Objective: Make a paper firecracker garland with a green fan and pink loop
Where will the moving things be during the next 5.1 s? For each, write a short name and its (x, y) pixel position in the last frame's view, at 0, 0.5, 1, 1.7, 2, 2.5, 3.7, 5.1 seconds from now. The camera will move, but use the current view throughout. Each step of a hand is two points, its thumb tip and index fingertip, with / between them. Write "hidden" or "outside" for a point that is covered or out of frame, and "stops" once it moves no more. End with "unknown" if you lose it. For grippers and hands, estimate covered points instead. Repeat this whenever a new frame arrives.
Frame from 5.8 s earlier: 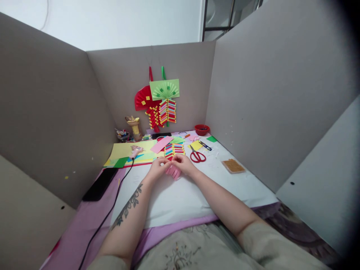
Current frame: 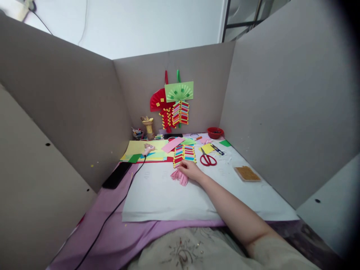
pink fringed paper strip: (180, 176) (180, 176) (180, 175) (181, 168) (182, 168) (182, 169) stops
right hand: (180, 168)/(179, 169) (180, 168)/(179, 169) (180, 165)/(180, 167) (186, 157)/(185, 158) (204, 158)/(202, 156) (195, 156)/(193, 156) (181, 162)/(180, 161) (181, 163)/(179, 162)

